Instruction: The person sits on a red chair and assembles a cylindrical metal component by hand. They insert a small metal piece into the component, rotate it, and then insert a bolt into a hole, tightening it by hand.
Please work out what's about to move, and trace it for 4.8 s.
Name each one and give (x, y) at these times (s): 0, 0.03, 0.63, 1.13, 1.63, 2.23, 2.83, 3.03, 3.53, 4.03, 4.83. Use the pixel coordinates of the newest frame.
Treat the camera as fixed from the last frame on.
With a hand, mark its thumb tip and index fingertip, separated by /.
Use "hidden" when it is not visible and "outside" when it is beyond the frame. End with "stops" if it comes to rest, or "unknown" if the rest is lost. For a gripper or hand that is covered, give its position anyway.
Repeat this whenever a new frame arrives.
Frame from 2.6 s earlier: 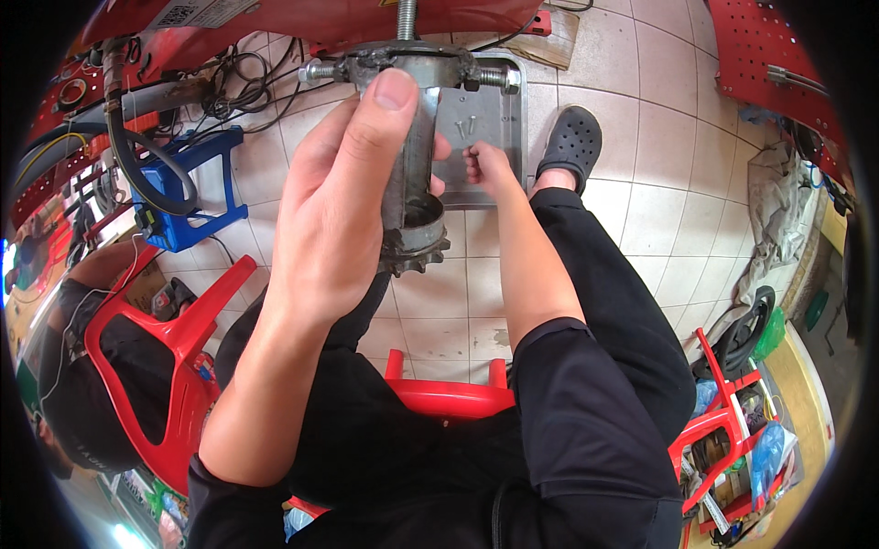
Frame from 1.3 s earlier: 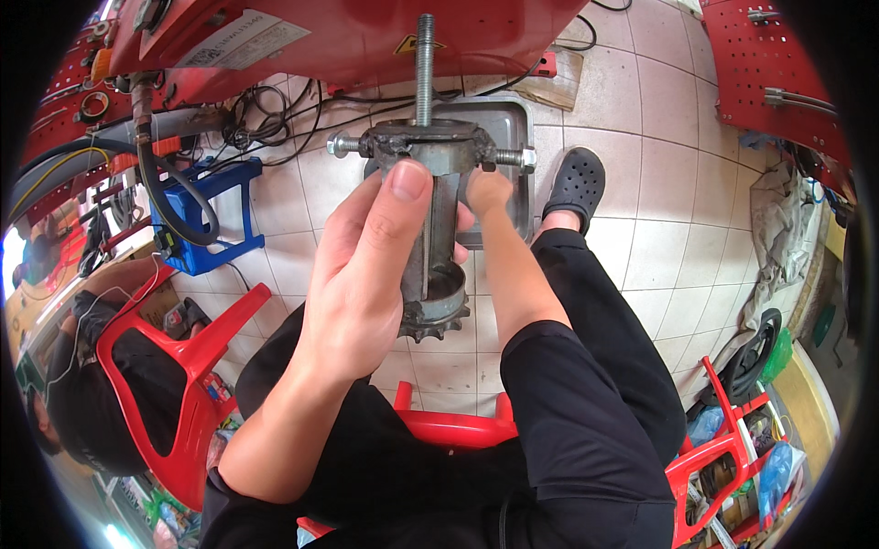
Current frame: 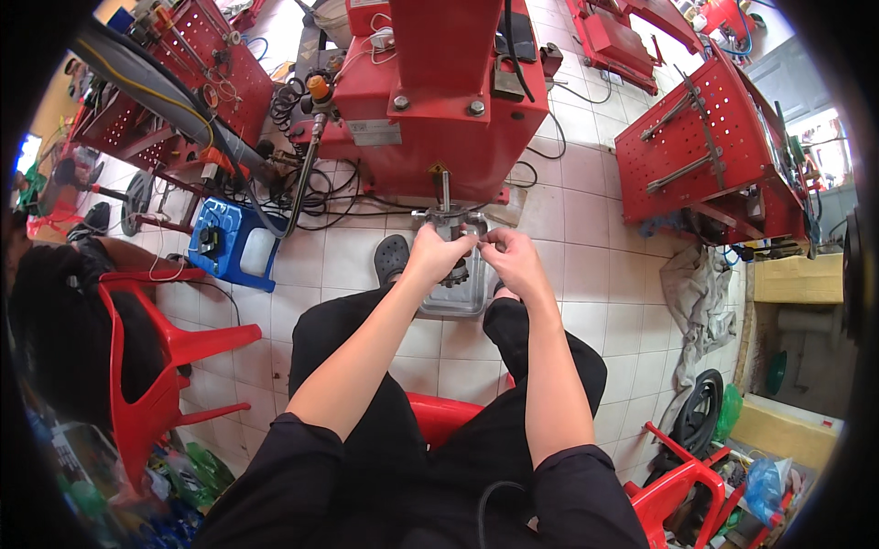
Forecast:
cylindrical metal puller with threaded rod and sprocket end: (450, 244) (448, 242) (454, 230) (453, 227) (452, 228) (452, 227) (451, 224) (451, 224) (454, 224) (448, 221) (457, 225)
small silver bolt: (481, 243) (481, 241) (485, 226) (489, 213) (482, 211) (483, 210) (484, 211) (485, 211) (490, 215) (492, 210) (493, 219)
left hand: (477, 237)/(462, 228) (474, 236)/(459, 227) (473, 214)/(469, 211) (474, 211)/(471, 207) (472, 210)/(467, 205) (471, 209)/(467, 205) (472, 209)/(470, 207) (472, 210)/(470, 207) (476, 214)/(474, 212) (471, 208)/(468, 205) (480, 219)/(476, 210)
right hand: (485, 249)/(484, 246) (484, 247)/(484, 244) (505, 221)/(499, 206) (511, 206)/(500, 209) (496, 209)/(487, 206) (494, 217)/(498, 208) (495, 216)/(494, 207) (495, 218)/(495, 209) (497, 212)/(501, 218) (506, 209)/(499, 228) (500, 215)/(498, 231)

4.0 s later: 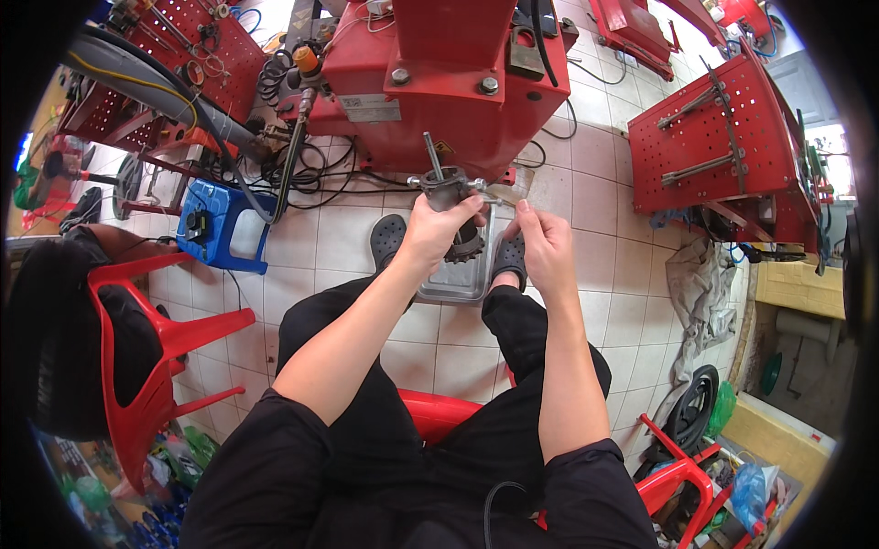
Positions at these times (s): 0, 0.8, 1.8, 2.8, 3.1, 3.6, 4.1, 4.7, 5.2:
left hand: (480, 199)/(477, 195) (489, 212)/(485, 201) (489, 225)/(493, 200) (488, 204)/(482, 201) (486, 202)/(483, 197) (478, 197)/(478, 198) (479, 202)/(477, 199) stops
right hand: (521, 204)/(510, 223) (512, 209)/(509, 226) (510, 209)/(506, 220) (522, 207)/(517, 214) (519, 210)/(516, 215) (516, 221)/(511, 202) (507, 218)/(508, 203) (515, 211)/(512, 208) (514, 211)/(510, 210)

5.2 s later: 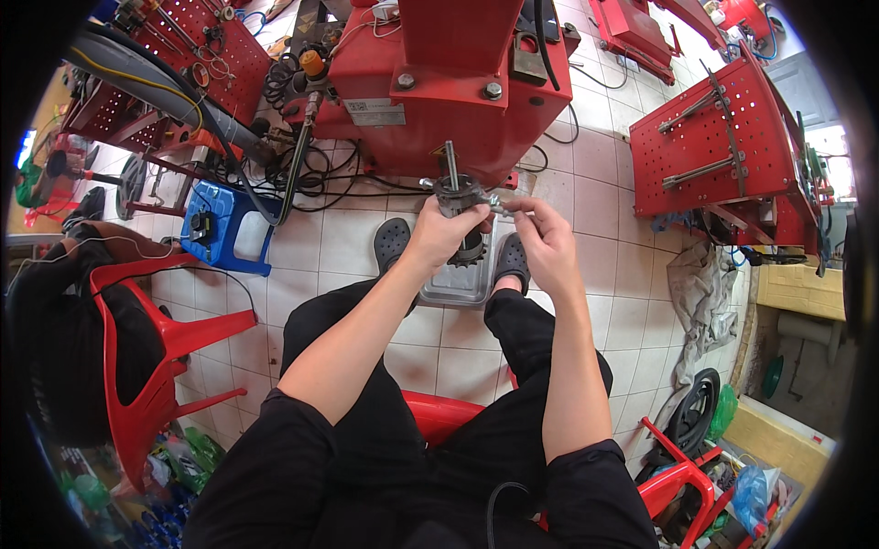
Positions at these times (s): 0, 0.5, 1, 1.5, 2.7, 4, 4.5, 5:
cylindrical metal puller with threaded rod and sprocket end: (461, 218) (462, 218) (462, 219) (462, 219) (463, 218) (462, 217) (466, 221) (489, 224)
small silver bolt: (503, 210) (505, 208) (506, 208) (505, 211) (505, 209) (499, 206) (524, 205) (519, 217)
left hand: (485, 208)/(483, 196) (487, 210)/(485, 196) (488, 210)/(486, 197) (488, 208)/(489, 202) (486, 207)/(488, 199) (483, 204)/(483, 202) (489, 202)/(489, 210) (504, 214)/(482, 203)

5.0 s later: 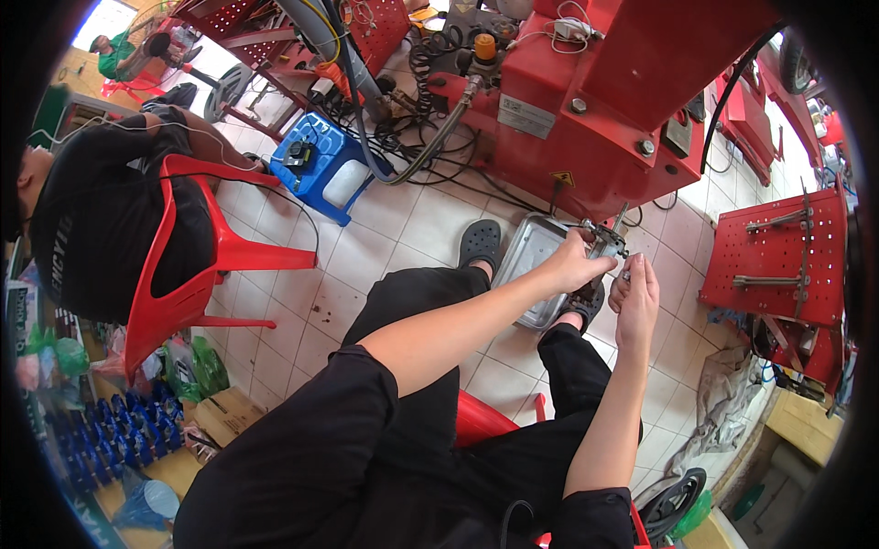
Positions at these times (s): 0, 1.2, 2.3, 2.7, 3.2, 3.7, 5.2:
small silver bolt: (628, 266) (629, 270) (638, 269) (636, 257) (654, 265) (643, 265) (645, 279)
left hand: (613, 258)/(591, 239) (594, 253)/(588, 255) (595, 262)/(595, 255) (601, 263)/(598, 259) (600, 263)/(598, 257) (602, 263)/(599, 257) (608, 267)/(604, 251)
right hand: (639, 255)/(625, 268) (644, 261)/(635, 258) (626, 262)/(629, 256) (626, 257)/(620, 255) (633, 260)/(639, 252) (625, 261)/(629, 261) (626, 263)/(634, 276)

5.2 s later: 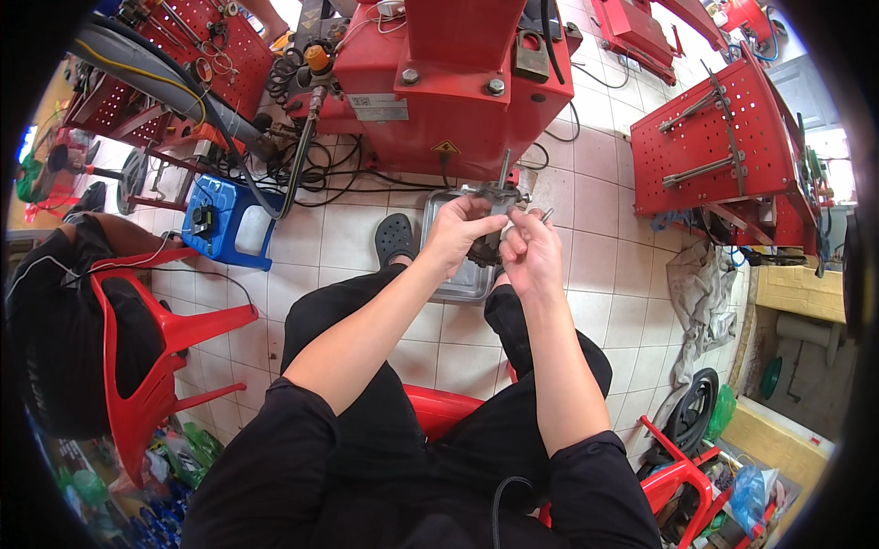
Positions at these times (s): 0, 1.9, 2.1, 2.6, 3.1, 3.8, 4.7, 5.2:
small silver bolt: (545, 217) (539, 214) (539, 214) (540, 214) (537, 210) (514, 202) stops
right hand: (519, 208)/(532, 218) (516, 209)/(528, 212) (517, 208)/(529, 211) (517, 207)/(527, 213) (519, 206)/(522, 209) (520, 207)/(526, 199) (511, 215)/(514, 207) (509, 205)/(523, 227)

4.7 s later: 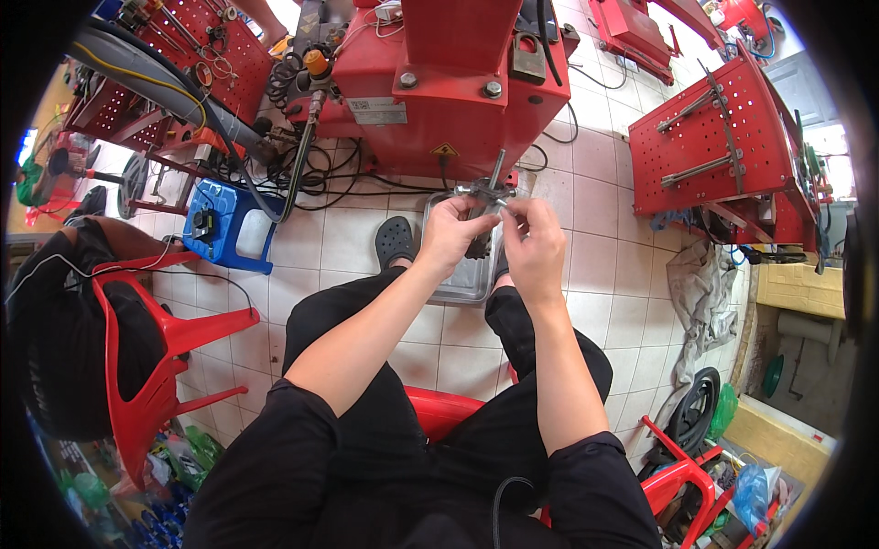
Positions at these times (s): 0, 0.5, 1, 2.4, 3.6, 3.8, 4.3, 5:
right hand: (510, 216)/(513, 208) (507, 206)/(522, 228) (494, 215)/(503, 207) (513, 204)/(518, 227) (509, 205)/(500, 236) (510, 204)/(506, 219) (505, 208)/(513, 212) (520, 201)/(509, 239)

